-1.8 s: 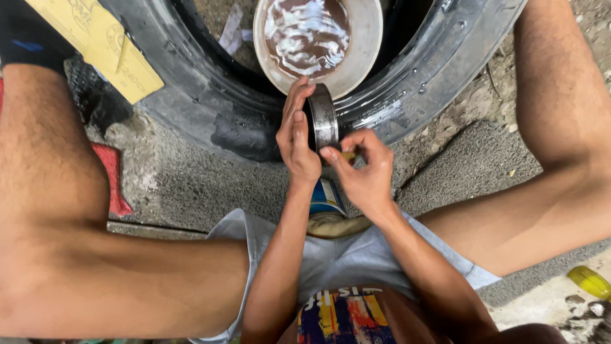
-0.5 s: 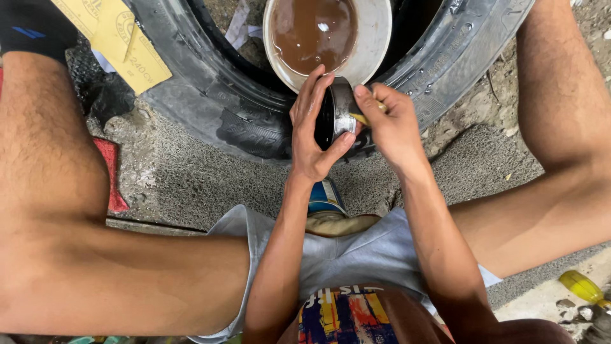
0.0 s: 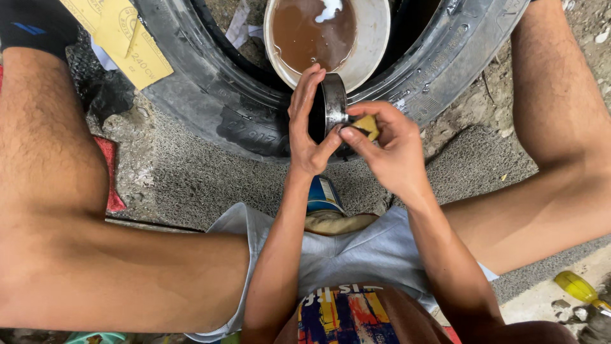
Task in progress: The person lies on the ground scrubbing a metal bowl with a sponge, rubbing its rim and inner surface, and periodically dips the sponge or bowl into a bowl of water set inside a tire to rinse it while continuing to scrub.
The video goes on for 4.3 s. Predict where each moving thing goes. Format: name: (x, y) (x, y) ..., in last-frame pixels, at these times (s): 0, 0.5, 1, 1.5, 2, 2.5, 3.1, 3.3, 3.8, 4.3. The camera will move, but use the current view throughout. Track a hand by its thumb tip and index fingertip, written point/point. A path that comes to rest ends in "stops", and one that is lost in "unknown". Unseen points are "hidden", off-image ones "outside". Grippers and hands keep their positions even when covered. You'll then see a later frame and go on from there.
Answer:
small black and yellow sandpaper piece: (364, 127) (384, 109) (379, 109) (379, 114) (388, 117) (363, 117) (361, 126) (369, 114) (372, 122) (363, 116)
left hand: (343, 130)/(320, 73) (345, 127)/(320, 74) (351, 130)/(319, 73) (350, 133)/(332, 80) (359, 130)/(334, 81) (351, 134)/(333, 85) (348, 131)/(329, 84) (353, 132)/(335, 89) stops
right hand: (349, 128)/(354, 113) (365, 107)/(374, 95) (371, 127)/(373, 92) (381, 117)/(369, 106) (376, 120)/(371, 115) (353, 125)/(350, 125) (352, 129)/(347, 125) (353, 120)/(351, 129) (359, 123)/(354, 117) (348, 122)/(348, 123)

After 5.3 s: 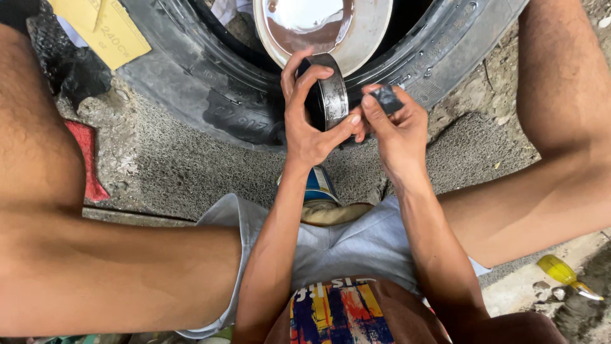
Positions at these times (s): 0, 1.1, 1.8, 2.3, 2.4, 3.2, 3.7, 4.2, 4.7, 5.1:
small black and yellow sandpaper piece: (386, 99) (372, 115) (382, 117) (388, 105) (393, 93) (366, 106) (380, 102) (366, 102) (363, 113) (360, 100)
left hand: (355, 118)/(329, 74) (355, 115)/(326, 73) (361, 116)/(330, 73) (360, 114)/(328, 72) (359, 116)/(328, 72) (349, 109)/(326, 63) (348, 105)/(326, 63) (346, 103)/(327, 63) (332, 96)/(324, 62) (330, 99)/(323, 61)
right hand: (367, 99)/(362, 96) (360, 116)/(355, 105) (364, 118)/(363, 115) (371, 102)/(369, 100) (376, 94)/(374, 90) (343, 110)/(346, 100) (359, 102)/(355, 94) (347, 100)/(342, 95) (346, 109)/(350, 103) (340, 91)/(347, 89)

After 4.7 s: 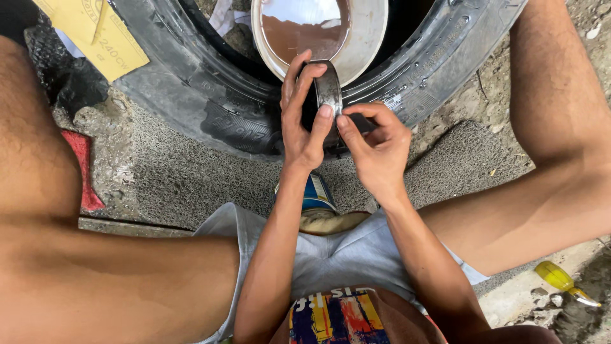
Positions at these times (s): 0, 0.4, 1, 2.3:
small black and yellow sandpaper piece: (360, 122) (357, 109) (357, 122) (338, 113)
left hand: (330, 107)/(321, 73) (328, 109)/(320, 72) (326, 108)/(320, 73) (292, 102)/(322, 67)
right hand: (343, 119)/(347, 112) (337, 101)/(344, 99) (345, 109)/(351, 109) (320, 114)/(335, 86)

